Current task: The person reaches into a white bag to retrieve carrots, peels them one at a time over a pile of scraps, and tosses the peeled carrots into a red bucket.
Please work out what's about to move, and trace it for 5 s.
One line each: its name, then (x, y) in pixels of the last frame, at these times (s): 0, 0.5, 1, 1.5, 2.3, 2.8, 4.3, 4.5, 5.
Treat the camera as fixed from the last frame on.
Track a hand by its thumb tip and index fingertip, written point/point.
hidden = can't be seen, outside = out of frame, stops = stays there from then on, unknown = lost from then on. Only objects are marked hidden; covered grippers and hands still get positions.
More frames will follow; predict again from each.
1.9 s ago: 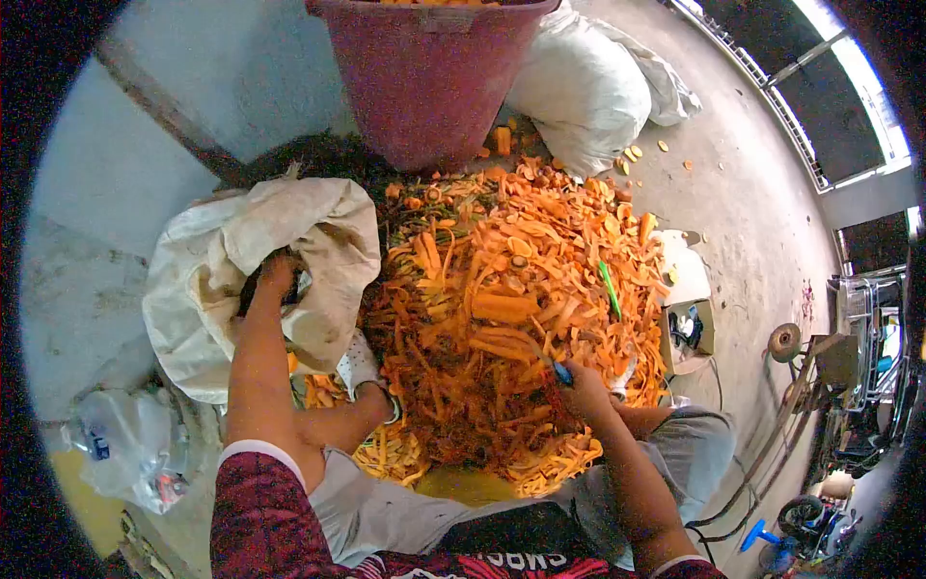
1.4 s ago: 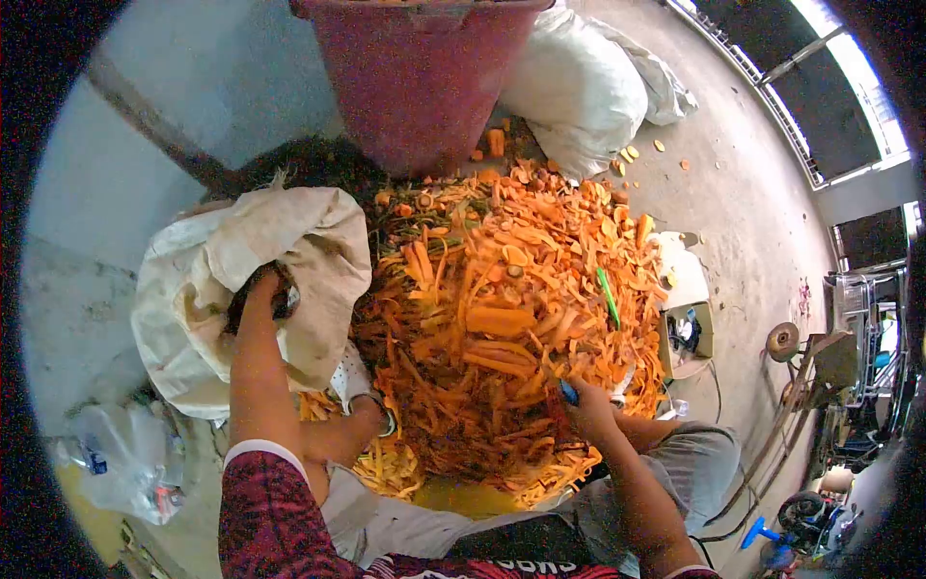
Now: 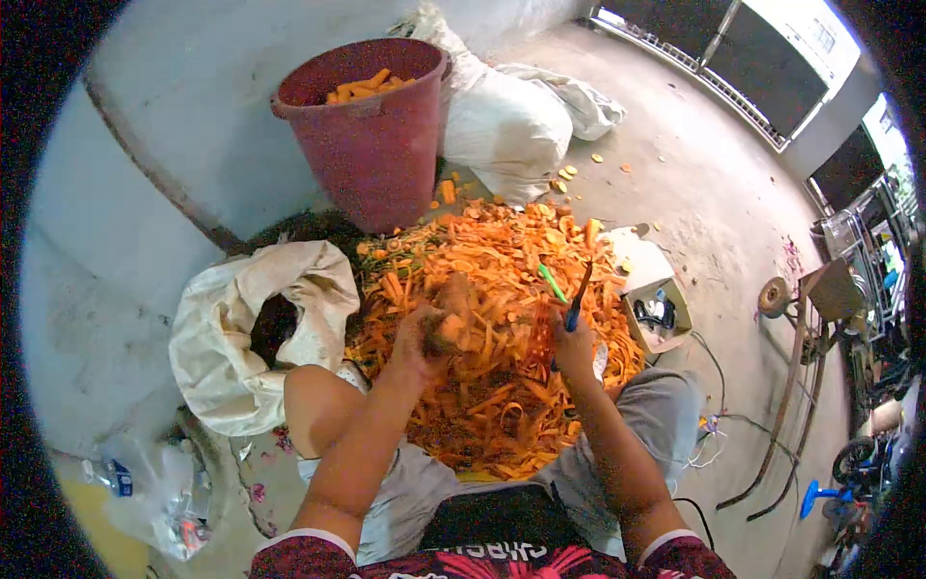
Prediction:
large carrot: (451, 316) (473, 330) (483, 336) (482, 338) (470, 345) (480, 349) (471, 350) (479, 356) (471, 353)
blue-handled knife: (579, 297) (543, 256) (513, 283) (545, 266) (508, 289) (569, 252) (519, 287) (529, 281) (516, 292)
red peeler with grater holes: (540, 339) (507, 296) (491, 309) (508, 293) (479, 323) (525, 287) (486, 310) (501, 304) (484, 313)
left hand: (432, 308)/(450, 300) (472, 314)/(494, 320) (492, 314)/(511, 327) (478, 316)/(497, 327) (479, 321)/(496, 335) (476, 323)/(493, 336) (473, 314)/(492, 326) (481, 331)/(495, 341) (470, 314)/(495, 329)
right hand: (553, 309)/(551, 305) (510, 273)/(512, 271) (494, 292)/(506, 288) (519, 271)/(520, 269) (497, 294)/(499, 290) (541, 261)/(543, 259) (491, 295)/(502, 288) (511, 283)/(523, 278) (490, 294)/(504, 282)

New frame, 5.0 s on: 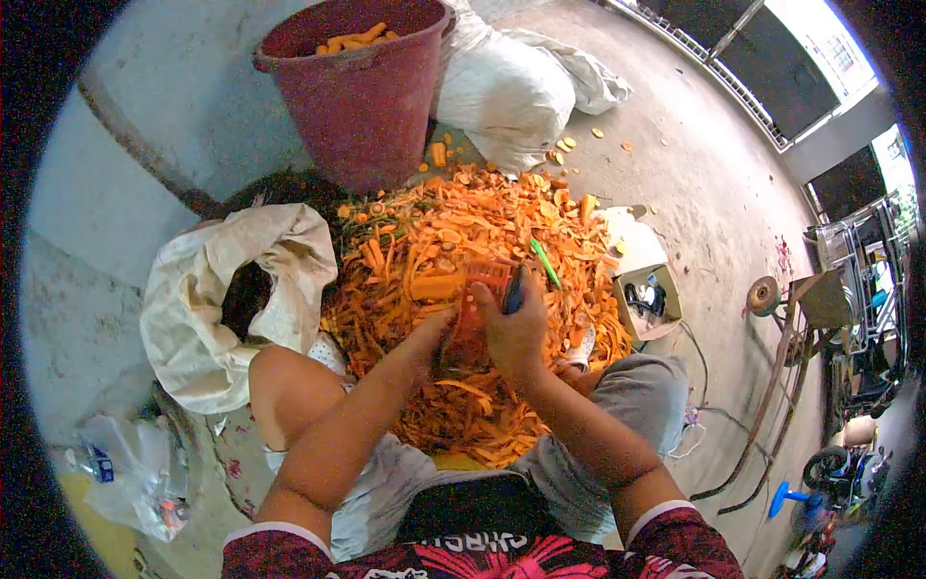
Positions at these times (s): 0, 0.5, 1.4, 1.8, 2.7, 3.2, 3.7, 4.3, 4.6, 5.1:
large carrot: (460, 343) (468, 326) (486, 341) (459, 345) (479, 337) (488, 344) (460, 343) (461, 329) (476, 346) (460, 340)
blue-handled knife: (517, 279) (576, 243) (624, 231) (502, 285) (624, 232) (612, 240) (521, 273) (537, 255) (590, 235) (507, 281)
red peeler with grater holes: (479, 301) (523, 284) (581, 245) (473, 304) (581, 245) (580, 246) (487, 302) (496, 277) (562, 241) (472, 308)
left hand: (461, 299)/(489, 317) (460, 294)/(488, 310) (479, 320)/(496, 339) (468, 302)/(490, 316) (470, 311)/(491, 336) (476, 321)/(492, 343) (469, 300)/(487, 321) (454, 303)/(473, 314) (477, 324)/(493, 340) (455, 307)/(476, 318)
right hand: (488, 281)/(503, 267) (525, 269)/(519, 259) (589, 233)/(585, 240) (492, 285)/(495, 281) (599, 234)/(597, 241) (599, 233)/(597, 244) (503, 277)/(509, 277) (508, 261)/(511, 266) (575, 232)/(574, 238) (491, 279)/(498, 282)

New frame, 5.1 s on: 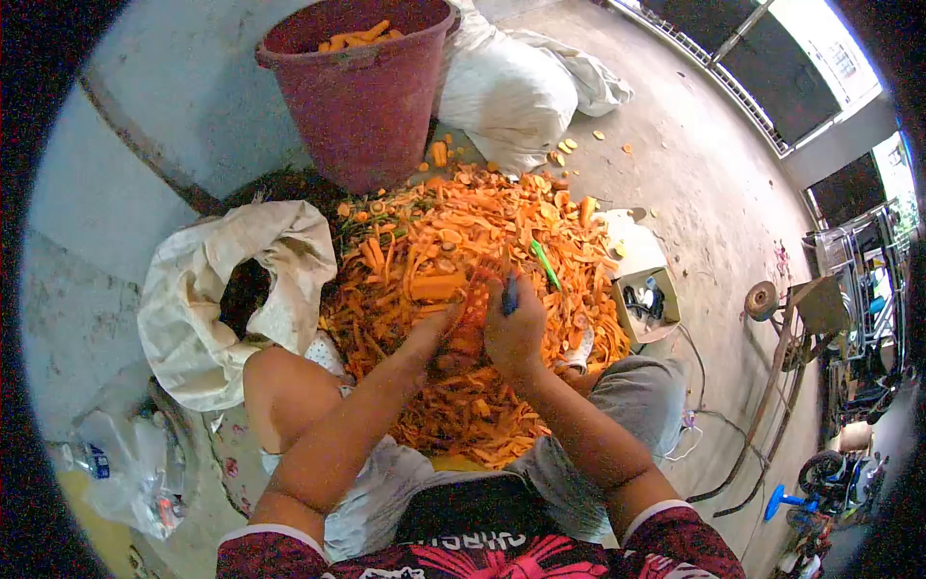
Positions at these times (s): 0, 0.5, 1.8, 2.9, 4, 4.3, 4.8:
large carrot: (462, 342) (471, 327) (474, 310) (457, 320) (459, 299) (456, 292) (461, 304)
blue-handled knife: (509, 284) (596, 241) (593, 251) (501, 301) (505, 288) (493, 303) (491, 300)
red peeler with grater holes: (475, 310) (567, 250) (562, 257) (495, 331) stops
left hand: (457, 308)/(477, 320) (469, 322)/(479, 319) (470, 336)/(456, 313) (459, 326)/(459, 298) (468, 337)/(461, 306) (465, 329)/(455, 303) (469, 327)/(453, 300)
right hand: (494, 281)/(500, 284) (575, 241)/(573, 244) (570, 248)/(573, 253) (501, 314)/(511, 315) (486, 305)/(489, 304) (498, 320)/(510, 320) (497, 318)/(506, 315)

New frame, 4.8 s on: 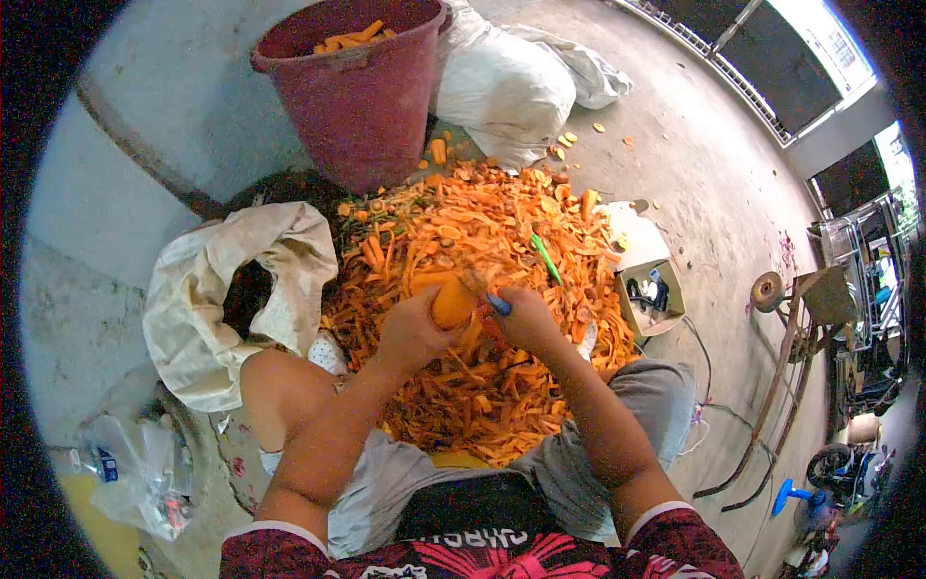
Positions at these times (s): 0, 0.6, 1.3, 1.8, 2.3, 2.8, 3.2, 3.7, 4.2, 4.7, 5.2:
large carrot: (456, 300) (456, 335) (328, 6) hidden hidden hidden hidden hidden hidden hidden hidden
large carrot: hidden hidden hidden hidden hidden hidden (250, 304) (299, 229) (461, 330) (474, 324) (473, 327)
blue-handled knife: (488, 295) (479, 306) (471, 316) (522, 311) (540, 303) (534, 296) (538, 288) (552, 281) (583, 240) (557, 247) (529, 266)
red peeler with grater holes: (492, 329) hidden hidden (533, 348) (535, 336) (525, 321) (526, 313) (533, 310) (533, 285) (510, 276) (497, 286)
left hand: (463, 322)/(448, 295) (461, 364)/(464, 326) (247, 37)/(239, 6) (259, 332)/(253, 320) (255, 322)/(251, 307) (273, 309)/(265, 290) (256, 307)/(236, 288) (262, 222)/(309, 207) (454, 297)/(478, 305) (466, 292)/(492, 304) (474, 289)/(496, 307)
right hand: (494, 313)/(503, 310) (478, 347)/(488, 345) (494, 337)/(503, 335) (533, 331)/(543, 327) (539, 322)/(545, 321) (527, 308)/(539, 309) (530, 297)/(536, 297) (539, 290)/(539, 284) (543, 258)/(533, 253) (517, 260)/(512, 259) (510, 269)/(517, 264)

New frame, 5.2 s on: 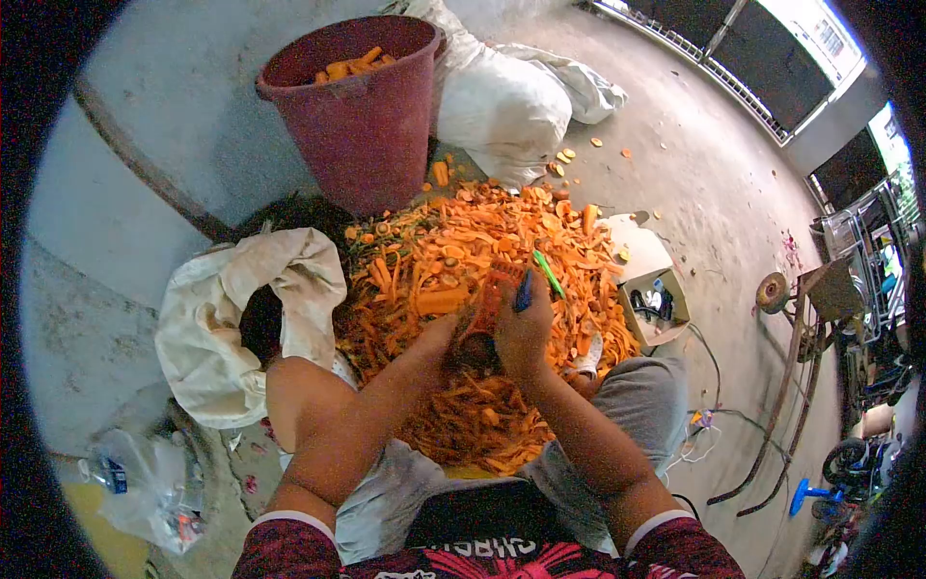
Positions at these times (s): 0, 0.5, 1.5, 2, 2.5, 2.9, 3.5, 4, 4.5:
large carrot: (475, 339) (458, 341) (457, 354) (455, 347) (466, 358) (472, 370) (465, 366) (463, 356) (471, 364)
blue-handled knife: (525, 279) (549, 262) (501, 284) (547, 263) (593, 247) (550, 276) (519, 294) (529, 287) (595, 253)
red peeler with grater holes: (495, 300) (503, 287) (474, 307) (502, 288) (542, 271) (515, 291) (483, 314) (488, 316) (548, 275)
left hand: (474, 303)/(496, 319) (455, 317)/(475, 324) (465, 319)/(485, 332) (456, 314)/(473, 329) (466, 329)/(483, 345) (482, 349)/(497, 364) (471, 326)/(490, 346) (464, 319)/(482, 340) (470, 333)/(490, 356)
right hand: (506, 283)/(513, 278) (514, 269)/(520, 259) (492, 294)/(497, 290) (516, 268)/(512, 263) (559, 253)/(562, 249) (535, 266)/(539, 267) (503, 287)/(515, 281) (505, 292)/(507, 284) (564, 261)/(567, 262)

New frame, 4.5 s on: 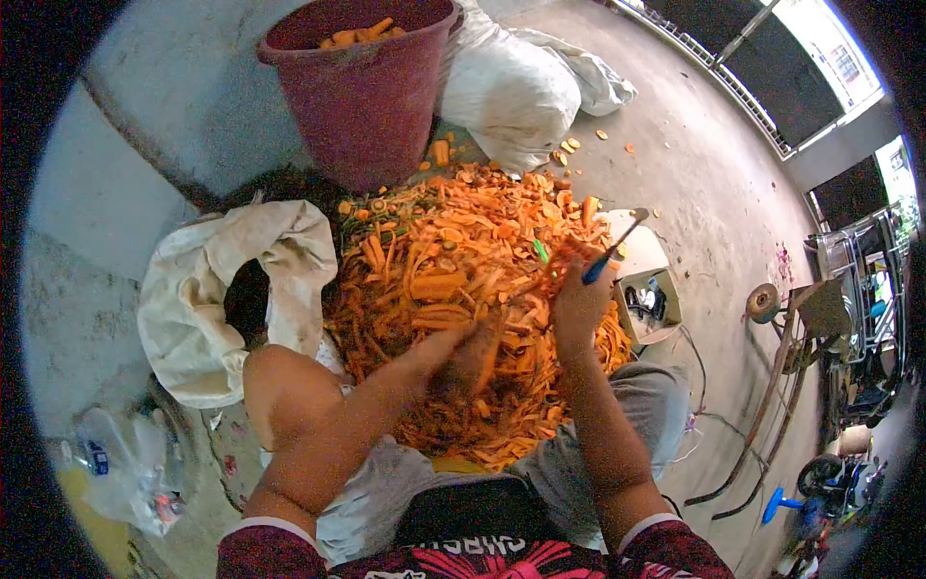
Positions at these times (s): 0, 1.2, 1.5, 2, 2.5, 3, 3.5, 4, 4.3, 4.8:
large carrot: (472, 358) (484, 361) (461, 357) (468, 354) (478, 365) (475, 359) (469, 358) (456, 310) (438, 295) (458, 323)
blue-handled knife: (609, 252) (612, 252) (521, 305) (583, 260) (617, 257) (570, 272) (519, 298) (522, 284) (480, 309) (484, 322)
red peeler with grater holes: (558, 269) (576, 262) (486, 316) (528, 284) (581, 262) (535, 281) (487, 313) (506, 309) (495, 345) (491, 351)
left hand: (473, 325)/(492, 350) (482, 333)/(495, 362) (467, 315)/(486, 330) (472, 326)/(492, 345) (484, 338)/(498, 364) (487, 335)/(495, 348) (464, 320)/(486, 338) (468, 333)/(450, 301) (447, 319)/(436, 280) (468, 347)/(456, 311)
right hand: (578, 257)/(579, 258) (588, 256)/(594, 251) (503, 296)/(510, 282) (548, 263)/(544, 258) (601, 254)/(605, 252) (554, 263)/(554, 264) (508, 298)/(510, 287) (515, 294)/(513, 281) (492, 336)/(487, 310) (487, 338)/(490, 321)

